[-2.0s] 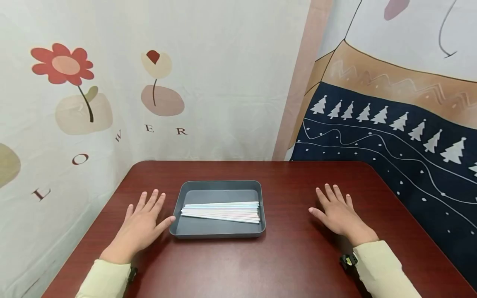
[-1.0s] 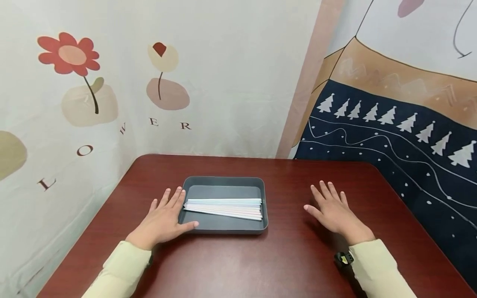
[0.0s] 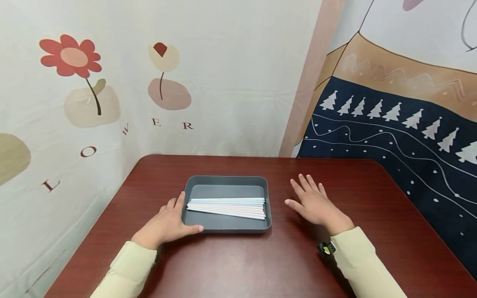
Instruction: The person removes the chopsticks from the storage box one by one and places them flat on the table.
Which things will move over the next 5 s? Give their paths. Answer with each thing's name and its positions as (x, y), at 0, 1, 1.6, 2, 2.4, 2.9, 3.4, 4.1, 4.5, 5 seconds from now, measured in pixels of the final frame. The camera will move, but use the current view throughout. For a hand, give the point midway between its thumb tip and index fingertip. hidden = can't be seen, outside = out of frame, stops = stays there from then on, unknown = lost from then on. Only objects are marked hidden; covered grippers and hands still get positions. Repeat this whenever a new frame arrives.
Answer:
right hand: (283, 191) (243, 189) (223, 196) stops

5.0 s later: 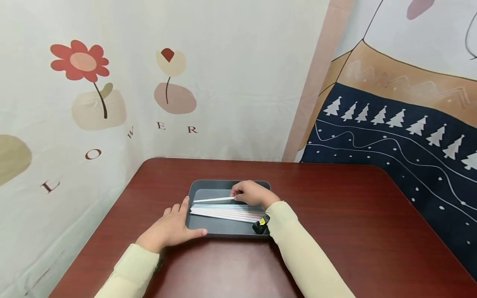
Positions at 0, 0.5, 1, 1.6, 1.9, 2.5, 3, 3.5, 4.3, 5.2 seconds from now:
pale pink chopstick: (232, 198) (239, 191) (274, 187) (309, 186) (313, 191) (312, 192) stops
right hand: (226, 199) (233, 192) (266, 187) (300, 186) (305, 190) (305, 191) (295, 185) (257, 180) (227, 199) (226, 205)

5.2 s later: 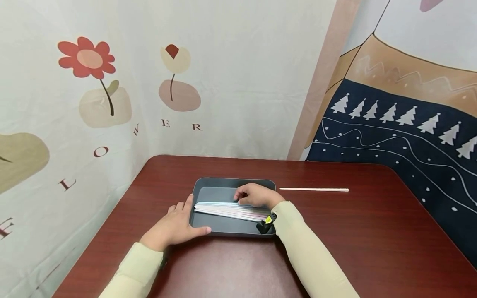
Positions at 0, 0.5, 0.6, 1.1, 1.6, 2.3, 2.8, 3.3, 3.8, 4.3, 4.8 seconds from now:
light blue chopstick: (234, 204) (235, 201) (235, 201) (236, 200) (236, 200) (237, 195) (245, 193) (277, 190) (306, 192) (318, 195) (316, 195)
right hand: (230, 203) (230, 201) (230, 202) (231, 202) (231, 201) (231, 197) (241, 193) (271, 191) (300, 192) (314, 196) (313, 195)

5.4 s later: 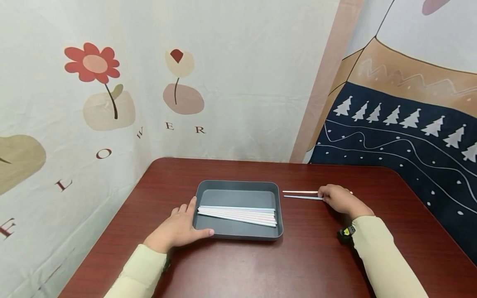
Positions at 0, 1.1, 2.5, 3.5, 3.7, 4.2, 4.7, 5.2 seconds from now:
right hand: (317, 199) (313, 197) (241, 194) (232, 206) stops

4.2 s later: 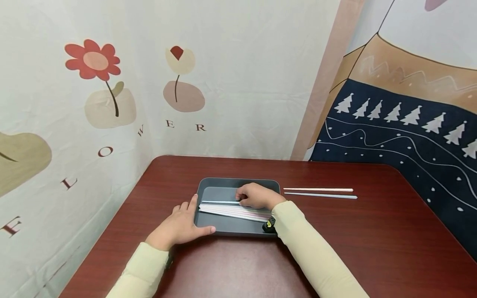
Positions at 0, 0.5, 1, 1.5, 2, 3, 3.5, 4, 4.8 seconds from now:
light blue chopstick: (238, 203) (239, 202) (239, 202) (240, 195) (244, 189) (311, 190) (323, 197) stops
right hand: (232, 203) (232, 204) (234, 202) (233, 196) (238, 190) (303, 192) (317, 198) stops

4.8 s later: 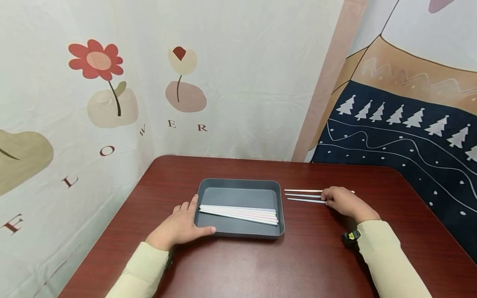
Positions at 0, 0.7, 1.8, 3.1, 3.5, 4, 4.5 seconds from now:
right hand: (318, 202) (288, 190) (233, 203) stops

